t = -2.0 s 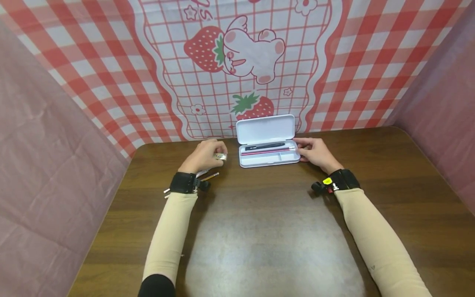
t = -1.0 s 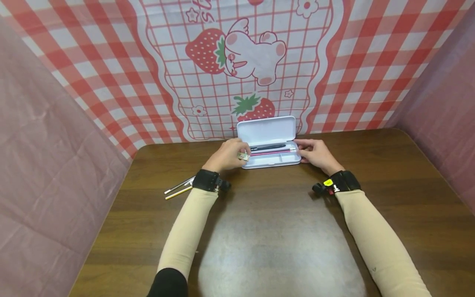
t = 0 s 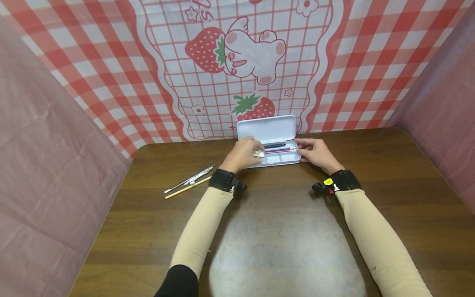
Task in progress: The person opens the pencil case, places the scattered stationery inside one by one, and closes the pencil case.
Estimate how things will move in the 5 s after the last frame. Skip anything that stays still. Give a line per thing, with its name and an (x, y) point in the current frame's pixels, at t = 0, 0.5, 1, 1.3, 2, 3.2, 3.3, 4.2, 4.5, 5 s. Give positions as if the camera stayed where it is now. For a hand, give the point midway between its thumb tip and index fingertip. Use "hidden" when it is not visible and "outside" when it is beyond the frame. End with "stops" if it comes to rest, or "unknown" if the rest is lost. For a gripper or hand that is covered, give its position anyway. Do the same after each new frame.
small yellowish eraser: (258, 153) (267, 154) (274, 153) (279, 152) (283, 154) (289, 156) stops
left hand: (265, 156) (274, 156) (281, 155) (286, 153) (289, 155) (291, 156) (292, 157) (296, 157) (294, 157) (283, 158)

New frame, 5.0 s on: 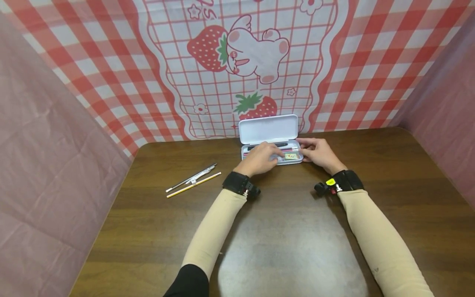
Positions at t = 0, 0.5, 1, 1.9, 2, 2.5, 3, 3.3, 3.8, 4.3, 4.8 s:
dark gray pencil: (191, 177) (191, 177) (191, 177) (191, 177) (191, 177) (191, 177) (191, 177) (191, 177) (191, 177) (209, 167) (211, 163)
left hand: (285, 158) (275, 157) (264, 158) (246, 158) (241, 159) (224, 155) (211, 156) (204, 165) (206, 173) (205, 173) (204, 168)

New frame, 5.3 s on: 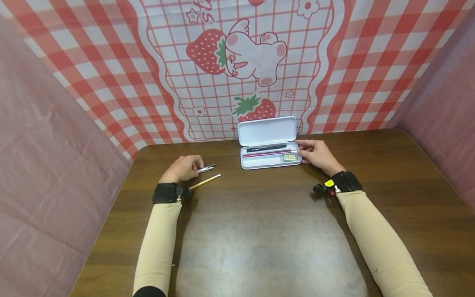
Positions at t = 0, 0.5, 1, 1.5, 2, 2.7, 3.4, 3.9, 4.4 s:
white pen: (197, 171) (197, 170) (197, 169) (198, 167) (198, 158) (198, 153) (203, 155) (204, 151) (209, 153)
left hand: (205, 171) (204, 169) (206, 167) (206, 165) (207, 157) (207, 153) (210, 156) (211, 151) (217, 153)

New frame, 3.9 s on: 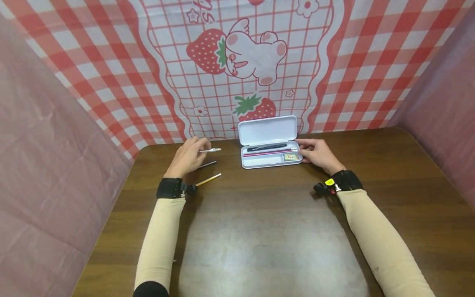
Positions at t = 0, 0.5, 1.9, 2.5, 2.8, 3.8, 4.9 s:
white pen: (204, 151) (210, 152) (231, 156) (238, 156) (244, 155) (261, 156) (267, 159)
left hand: (212, 151) (218, 153) (238, 155) (244, 155) (249, 155) (267, 156) (271, 159)

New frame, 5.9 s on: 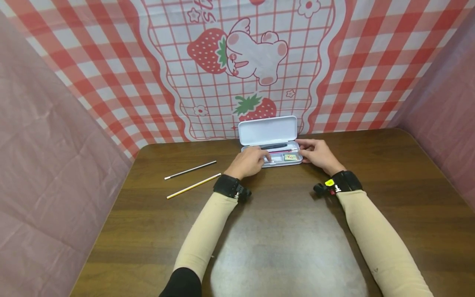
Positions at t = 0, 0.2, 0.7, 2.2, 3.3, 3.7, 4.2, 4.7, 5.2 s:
dark gray pencil: (190, 170) (190, 170) (190, 170) (190, 170) (190, 170) (190, 170) (190, 170) (202, 166) (202, 167)
left hand: (270, 160) (271, 160) (270, 157) (252, 152) (224, 152) (216, 152) (208, 157) (205, 164) (207, 167)

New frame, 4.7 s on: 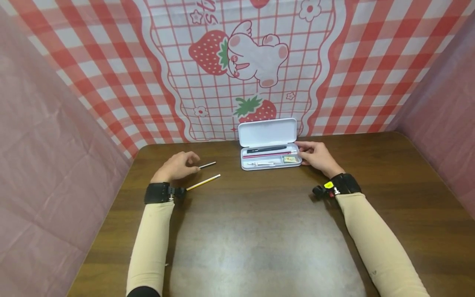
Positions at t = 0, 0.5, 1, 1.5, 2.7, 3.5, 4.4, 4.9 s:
dark gray pencil: (204, 166) (204, 167) (203, 167) (203, 167) (204, 163) (200, 158) (198, 156) (198, 153)
left hand: (204, 165) (206, 168) (206, 168) (206, 168) (206, 164) (205, 159) (207, 156) (208, 153)

